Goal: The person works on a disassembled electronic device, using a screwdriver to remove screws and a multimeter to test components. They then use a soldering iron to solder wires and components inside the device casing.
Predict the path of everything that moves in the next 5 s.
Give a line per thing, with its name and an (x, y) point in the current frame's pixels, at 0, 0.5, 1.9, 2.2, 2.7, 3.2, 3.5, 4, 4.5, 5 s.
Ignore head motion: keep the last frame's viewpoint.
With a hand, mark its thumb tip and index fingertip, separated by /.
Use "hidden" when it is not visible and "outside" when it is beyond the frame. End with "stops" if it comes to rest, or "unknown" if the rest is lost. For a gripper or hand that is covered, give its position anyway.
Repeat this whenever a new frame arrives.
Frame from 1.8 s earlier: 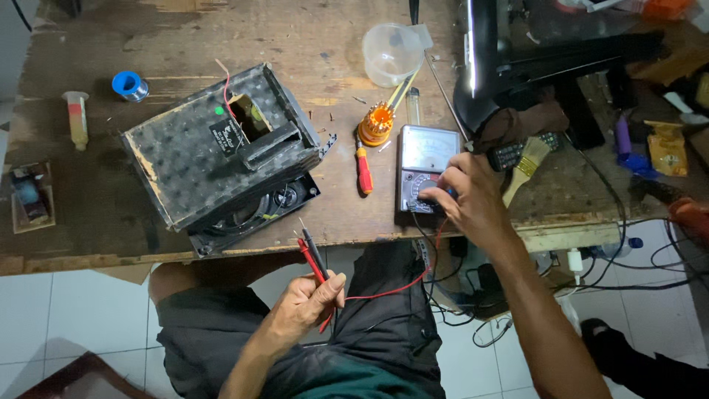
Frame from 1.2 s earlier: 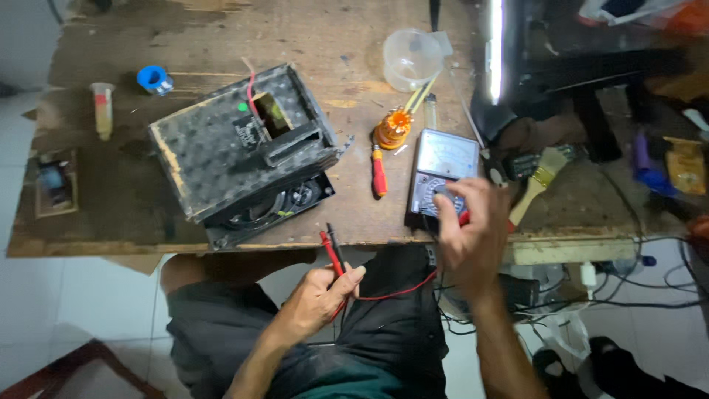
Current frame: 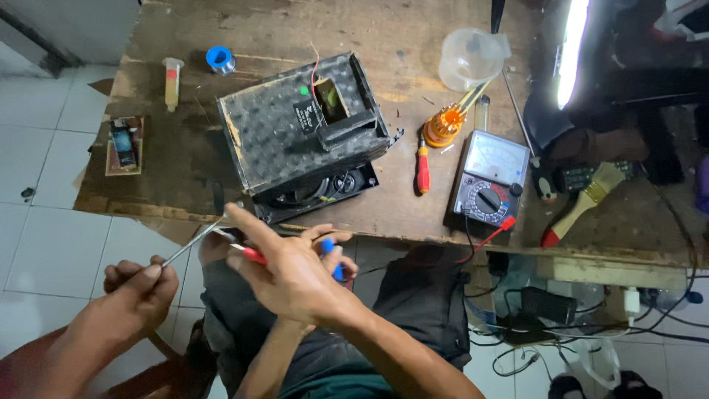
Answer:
red and black test probes: (253, 254) (267, 269) (383, 258) (381, 257) (399, 246) (365, 251) (372, 252) (375, 255) stops
blue cylindrical battery: (332, 259) hidden (324, 228) (330, 231) (342, 222) (352, 224) stops
thin metal screwdriver: hidden (227, 257) (402, 144) stops
left hand: (342, 250)/(329, 224) (160, 263)/(179, 268) (276, 229)/(340, 212) (284, 231)/(345, 215) (311, 231)/(352, 208) (344, 239)/(358, 208) (350, 245)/(353, 212) stops
right hand: (240, 266)/(234, 211) (237, 259)/(237, 246) (369, 261)/(356, 247) (370, 260)/(357, 248) (383, 247)/(400, 220) (365, 261)/(359, 234) (370, 261)/(362, 240) stops

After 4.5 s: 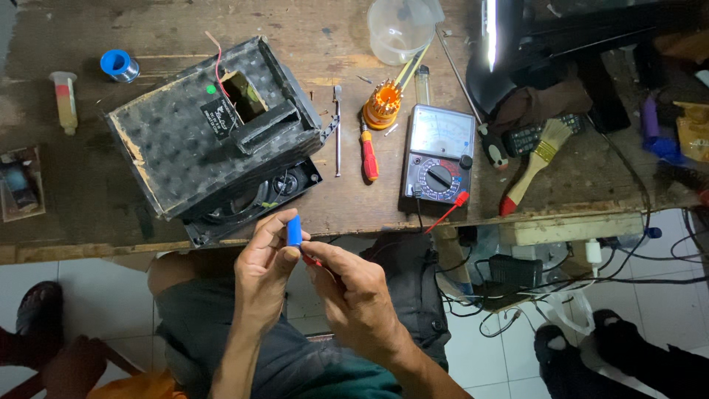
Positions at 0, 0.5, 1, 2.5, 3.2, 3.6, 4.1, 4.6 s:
red and black test probes: (314, 260) (314, 260) (324, 260) (453, 186) stops
blue cylindrical battery: (294, 231) (295, 230) (298, 242) (324, 175) (320, 174) (322, 177) (314, 174) (323, 170)
red wire with metal tab: (218, 54) (218, 54) (218, 54) (218, 54) (218, 54) (218, 54) (218, 54) (231, 62)
left hand: (292, 251)/(296, 214) (291, 250)/(297, 214) (284, 260)/(305, 222) (242, 211)/(239, 189) (230, 127)/(236, 122) (230, 130)/(240, 120) (230, 55)/(204, 34) (231, 65)/(243, 67)
right hand: (313, 268)/(301, 248) (315, 267)/(302, 245) (312, 273)/(311, 237) (340, 182)/(339, 160) (338, 184)/(336, 164) (337, 183)/(339, 152) (328, 181)/(329, 162) (328, 183)/(337, 155)

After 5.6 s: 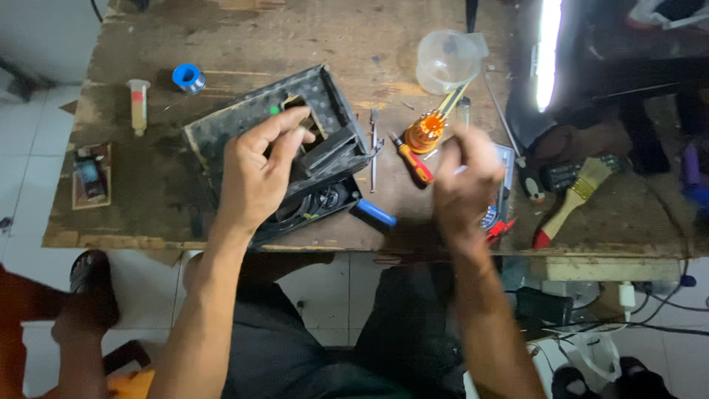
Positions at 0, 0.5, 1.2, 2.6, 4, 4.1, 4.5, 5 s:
yellow utility knife: (453, 99) (469, 86) (490, 118) (459, 134) (436, 126) (451, 135) (405, 165) (436, 179)
red wire with metal tab: (306, 122) (302, 129) (301, 123) (307, 119) (313, 119) (310, 121) (316, 112) (328, 110)
left hand: (300, 131)/(310, 116) (301, 134)/(309, 114) (300, 128)/(310, 112) (309, 115)/(280, 75) (310, 114)/(282, 82) (305, 121)/(284, 91) (313, 117)/(320, 98) (329, 117)/(334, 101)
right hand: (455, 138)/(445, 133) (449, 113)/(449, 110) (506, 140)/(499, 117) (372, 88)/(379, 108) (337, 111)/(349, 126) (365, 85)/(371, 94) (399, 136)/(421, 92) (399, 158)/(400, 124)

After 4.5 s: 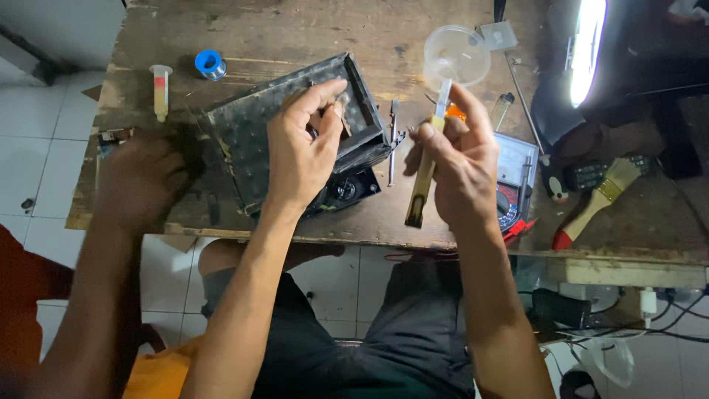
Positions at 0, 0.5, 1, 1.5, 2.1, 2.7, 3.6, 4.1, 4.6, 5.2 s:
yellow utility knife: (429, 158) (460, 174) (447, 155) (462, 167) (405, 185) (392, 99) (408, 182) (404, 180) (408, 177) (413, 178)
black plastic battery holder: (352, 143) (352, 143) (352, 143) (352, 143) (343, 133) (319, 71) (331, 84) stops
red wire with metal tab: (341, 101) (351, 100) (361, 95) (327, 85) (310, 86) (344, 105) (367, 108) (363, 107) (373, 106) (374, 109)
left hand: (337, 106)/(344, 88) (352, 107)/(358, 91) (356, 101)/(365, 90) (330, 87)/(332, 84) (309, 90)/(302, 84) (348, 124)/(348, 115) (359, 113)/(371, 104) (357, 111)/(367, 104) (367, 111)/(375, 106) (365, 119)/(373, 115)
right hand: (424, 129)/(449, 83) (423, 151)/(425, 117) (399, 112)/(405, 100) (410, 133)/(412, 120) (375, 132)/(367, 126) (333, 78)/(344, 47) (374, 139)/(384, 113) (372, 134)/(376, 126) (382, 131)/(386, 122) (380, 137)/(382, 127)

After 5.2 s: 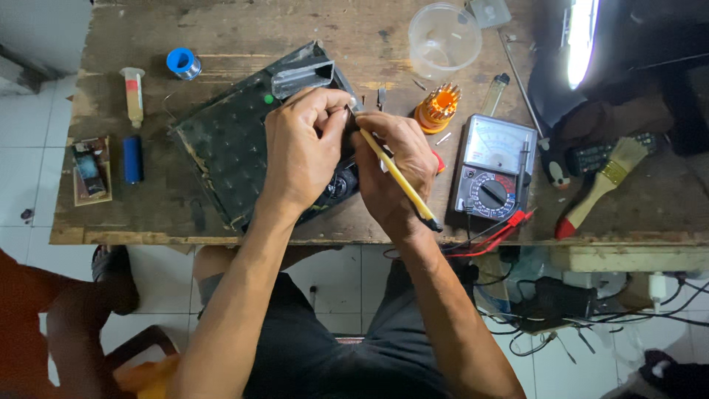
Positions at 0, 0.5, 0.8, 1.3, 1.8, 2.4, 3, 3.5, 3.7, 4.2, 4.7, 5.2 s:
yellow utility knife: (397, 175) (392, 183) (385, 180) (392, 184) (400, 179) (395, 178) (439, 131) (441, 122) (440, 132) stops
right hand: (360, 132)/(359, 122) (355, 134)/(349, 122) (357, 130)/(355, 117) (361, 129)/(363, 114) (363, 126)/(363, 114) (353, 133)/(350, 122) (367, 104)/(373, 102) (376, 99)/(382, 95) (365, 107)/(376, 114) (369, 109)/(373, 112) (377, 101)/(383, 106) (376, 102)/(381, 101)

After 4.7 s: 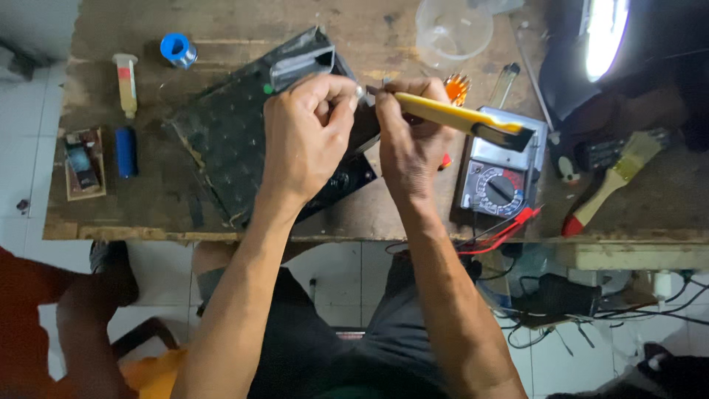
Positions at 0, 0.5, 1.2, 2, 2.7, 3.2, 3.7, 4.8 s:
yellow utility knife: (456, 117) (453, 121) (406, 172) (432, 153) (413, 160) (410, 170) (423, 156) (442, 145)
left hand: (349, 96)/(353, 107) (350, 95)/(357, 102) (346, 105)/(356, 110) (354, 97)/(355, 85) (349, 95)/(358, 101) stops
right hand: (384, 92)/(391, 96) (383, 92)/(389, 92) (365, 110)/(367, 113) (375, 103)/(377, 103) (363, 108)/(363, 110) (368, 109)/(367, 103) (368, 100)/(369, 103) (371, 98)/(368, 104)

